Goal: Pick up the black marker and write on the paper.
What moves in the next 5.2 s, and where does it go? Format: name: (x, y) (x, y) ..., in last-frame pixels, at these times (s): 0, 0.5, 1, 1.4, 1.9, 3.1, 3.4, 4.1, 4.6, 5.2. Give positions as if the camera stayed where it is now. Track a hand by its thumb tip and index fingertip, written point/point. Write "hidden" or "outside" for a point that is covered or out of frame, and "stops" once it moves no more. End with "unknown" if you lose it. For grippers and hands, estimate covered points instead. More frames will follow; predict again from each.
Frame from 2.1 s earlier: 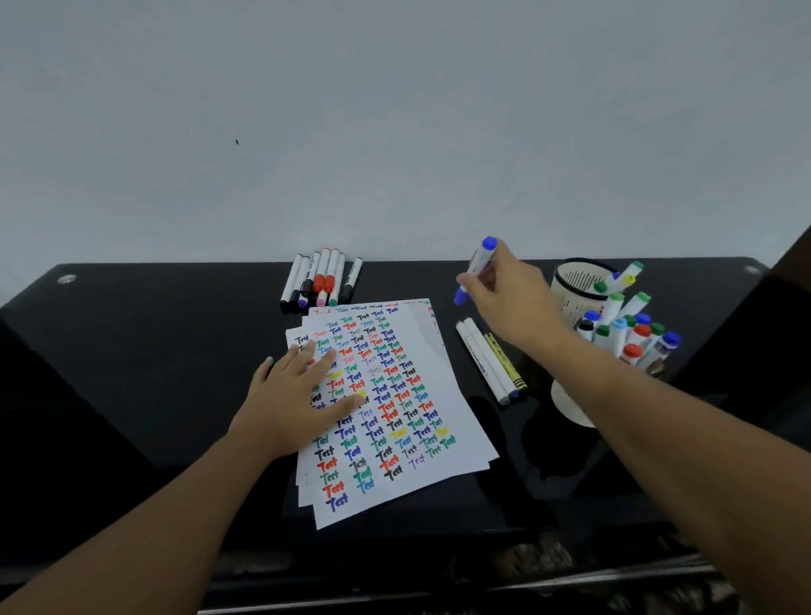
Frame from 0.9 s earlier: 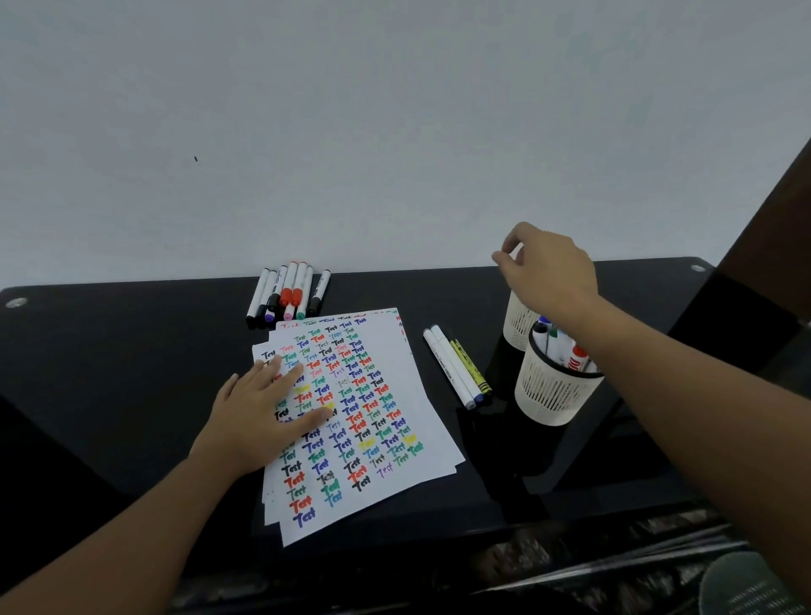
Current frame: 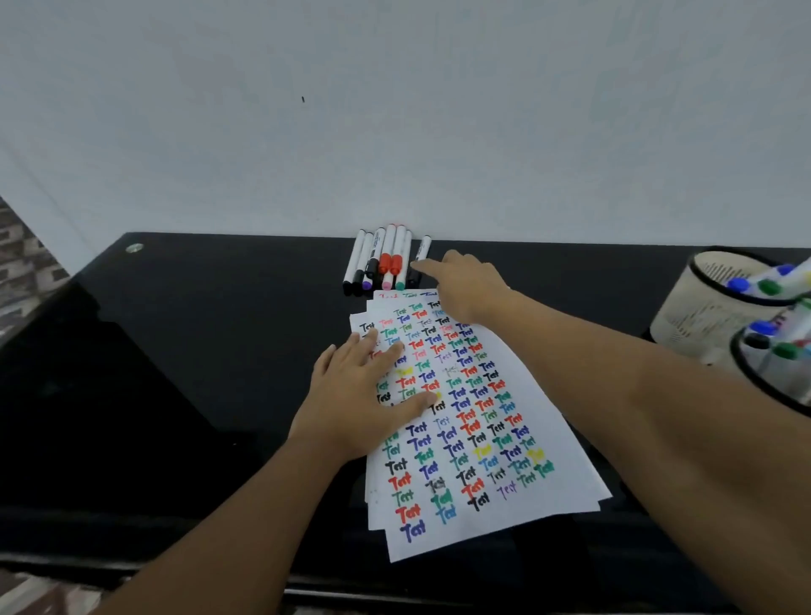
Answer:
black marker: (419, 259) (420, 257) (425, 255) (425, 331) (412, 363) (503, 266) (511, 292) stops
black marker cap: (413, 278) (424, 280) (420, 255) (414, 331) (406, 363) (394, 346) stops
left hand: (433, 395)/(399, 338) (433, 393)/(401, 337) (433, 392)/(401, 336) (413, 369)/(388, 322) (400, 371)/(400, 351) (414, 380)/(421, 349) stops
right hand: (446, 289)/(414, 258) (454, 281)/(418, 262) (432, 261)/(428, 243) (422, 333)/(421, 329) (413, 361)/(411, 360) (486, 273)/(479, 279) (485, 290)/(483, 307) (482, 288)/(481, 313) stops

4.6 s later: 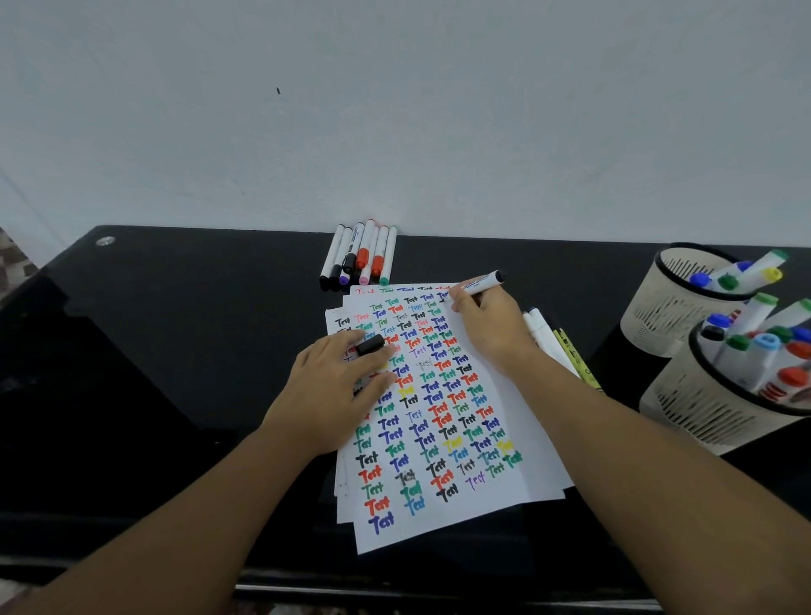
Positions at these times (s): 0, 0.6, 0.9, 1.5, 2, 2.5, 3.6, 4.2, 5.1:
black marker: (479, 284) (483, 284) (487, 283) (484, 284) (487, 283) (484, 283) (421, 340) (408, 352) (448, 326)
left hand: (386, 373)/(392, 343) (386, 373)/(392, 343) (386, 373)/(391, 342) (386, 373)/(392, 343) (387, 372)/(392, 342) (378, 362)/(368, 311) (363, 358)/(365, 338) (369, 363)/(372, 342) (395, 375)/(368, 333)
right hand: (457, 284)/(457, 309) (461, 284)/(461, 310) (463, 283)/(463, 309) (462, 285)/(463, 308) (465, 285)/(466, 307) (467, 277)/(469, 270) (434, 340)/(420, 324) (409, 353)/(398, 333) (445, 329)/(419, 290)

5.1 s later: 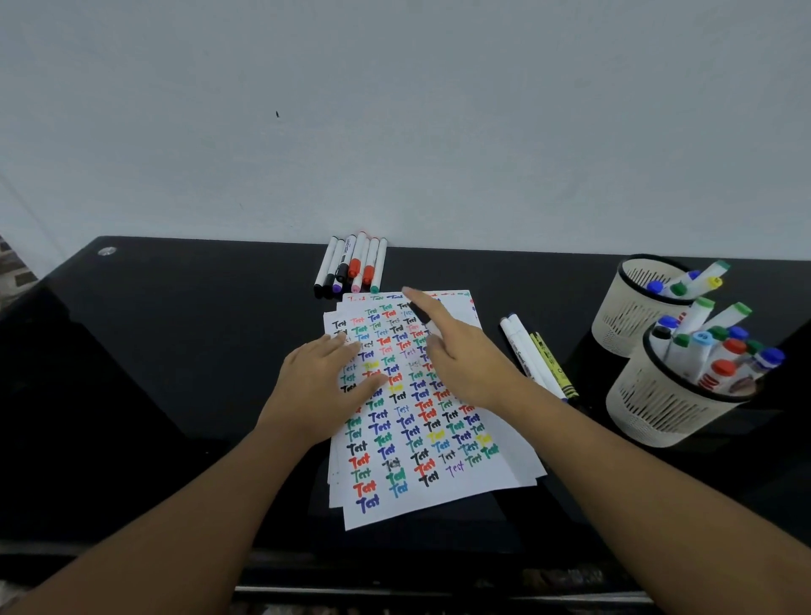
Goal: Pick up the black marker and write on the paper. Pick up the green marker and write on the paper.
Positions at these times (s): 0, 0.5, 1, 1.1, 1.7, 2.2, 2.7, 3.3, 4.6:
black marker: (432, 330) (478, 292) (654, 215) (668, 221) (648, 251) (633, 275) stops
black marker cap: hidden hidden (635, 254) (648, 263) hidden hidden hidden hidden hidden
green marker: (379, 265) (379, 265) (379, 265) (379, 265) (379, 265) (379, 265) (379, 265) (384, 264) (383, 351)
left hand: (384, 375)/(359, 337) (391, 383)/(366, 341) (391, 384)/(365, 340) (391, 384)/(364, 340) (391, 384)/(363, 342) (390, 380)/(362, 340) (387, 379)/(360, 340) (387, 377)/(362, 337) (363, 364)/(363, 346)
right hand: (430, 332)/(405, 296) (471, 293)/(467, 289) (642, 219)/(667, 217) (655, 227)/(679, 226) (630, 232)/(650, 227) (469, 274)/(467, 274) (400, 300)/(365, 272) (406, 296)/(375, 276) (386, 354)/(389, 352)

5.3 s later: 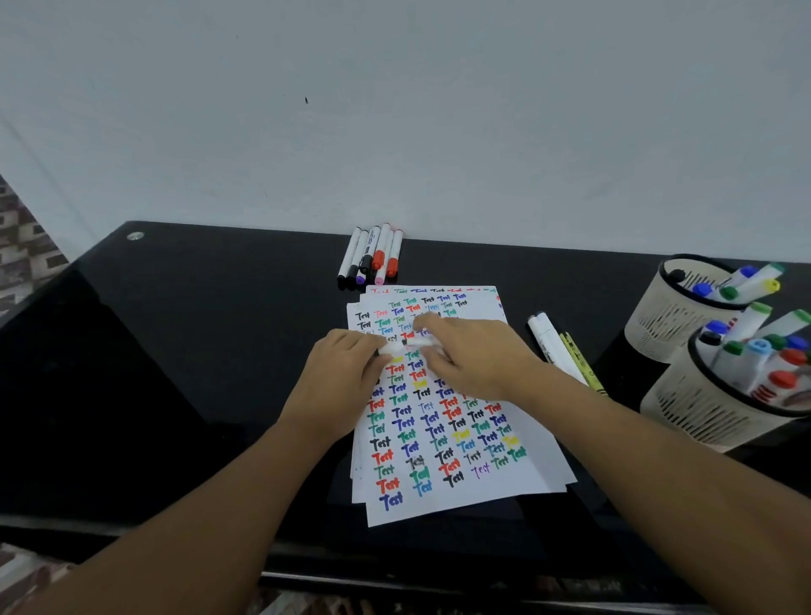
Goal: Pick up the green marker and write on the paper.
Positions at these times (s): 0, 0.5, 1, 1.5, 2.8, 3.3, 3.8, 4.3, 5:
green marker: (422, 342) (462, 312) (507, 303) (515, 290) stops
left hand: (386, 357)/(382, 341) (394, 360)/(407, 328) (396, 360)/(392, 324) stops
right hand: (422, 342)/(415, 325) (467, 310)/(460, 283) (471, 296)/(475, 298) (473, 292)/(481, 297) (477, 296)/(477, 311) (477, 296)/(476, 312) (481, 297)/(481, 310) stops

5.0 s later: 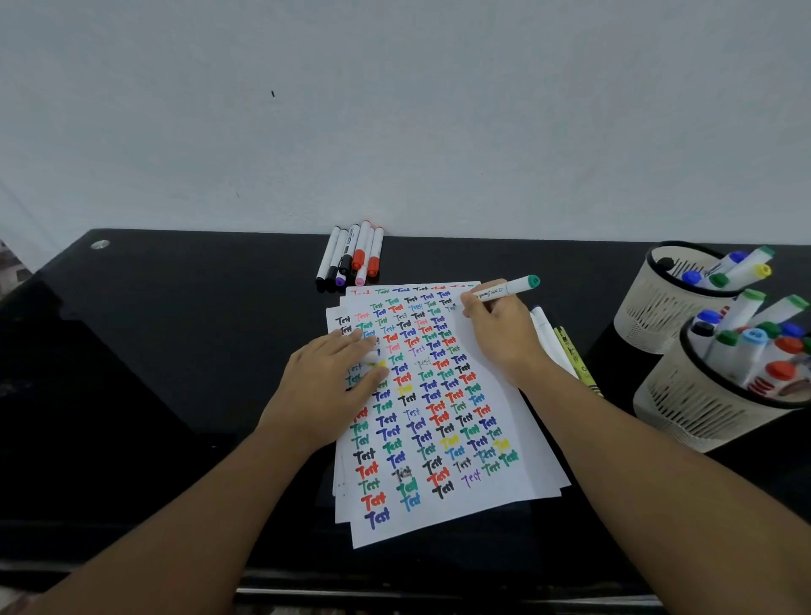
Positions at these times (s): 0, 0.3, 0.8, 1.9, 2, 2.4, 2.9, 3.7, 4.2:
green marker: (501, 290) (502, 289) (506, 291) (420, 343) (416, 342) (406, 349) (426, 328) (462, 292) (657, 187)
translucent marker cap: (371, 358) (371, 357) (367, 355) (369, 347) (370, 346) (379, 351) (392, 339) (414, 319) (620, 241)
left hand: (384, 366)/(374, 330) (384, 365)/(374, 330) (366, 365)/(361, 331) (360, 354)/(361, 333) (360, 354)/(361, 333) (365, 364)/(369, 343) (385, 368)/(360, 321) (387, 372)/(366, 338) (387, 372)/(364, 339)
right hand: (468, 293)/(467, 306) (469, 293)/(471, 305) (470, 289)/(473, 296) (430, 344)/(417, 331) (426, 345)/(414, 331) (405, 348)/(392, 336) (418, 328)/(388, 276) (470, 318)/(459, 290) (632, 197)/(652, 202)

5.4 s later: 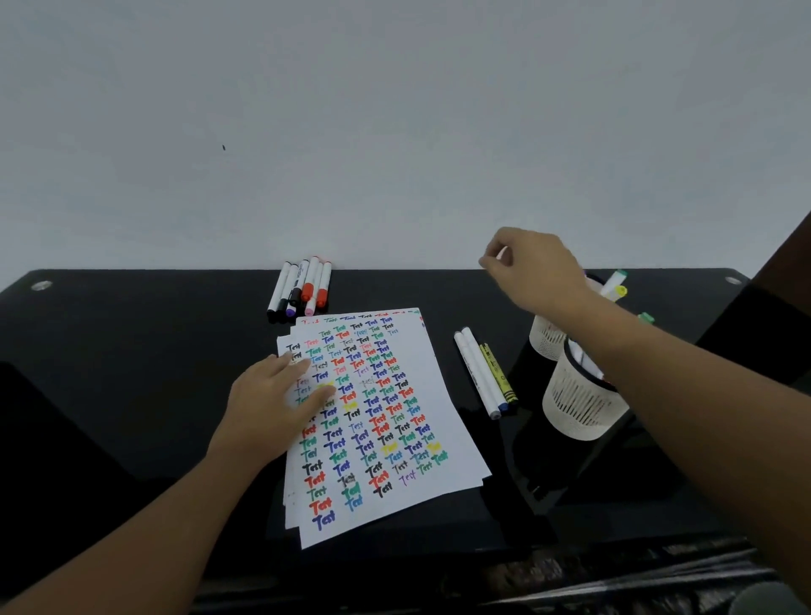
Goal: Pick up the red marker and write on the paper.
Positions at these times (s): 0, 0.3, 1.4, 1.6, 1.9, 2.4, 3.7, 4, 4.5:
red marker: (323, 285) (323, 285) (337, 287) (332, 285) (338, 327) (338, 369) (413, 311) (423, 322) (426, 321)
red marker cap: (322, 298) (322, 298) (333, 307) (330, 285) (331, 327) (327, 370) (316, 368) stops
left hand: (331, 388)/(305, 357) (330, 386)/(305, 356) (330, 385)/(308, 354) (330, 384)/(307, 354) (325, 379)/(304, 349) (319, 384)/(315, 362) (329, 389)/(336, 365) stops
right hand: (487, 253)/(490, 260) (377, 314)/(370, 299) (346, 308)/(323, 295) (344, 293)/(333, 275) (332, 328)/(326, 311) (332, 373)/(339, 373) (400, 311)/(395, 316) (403, 321)/(404, 329) (406, 322)/(406, 339)

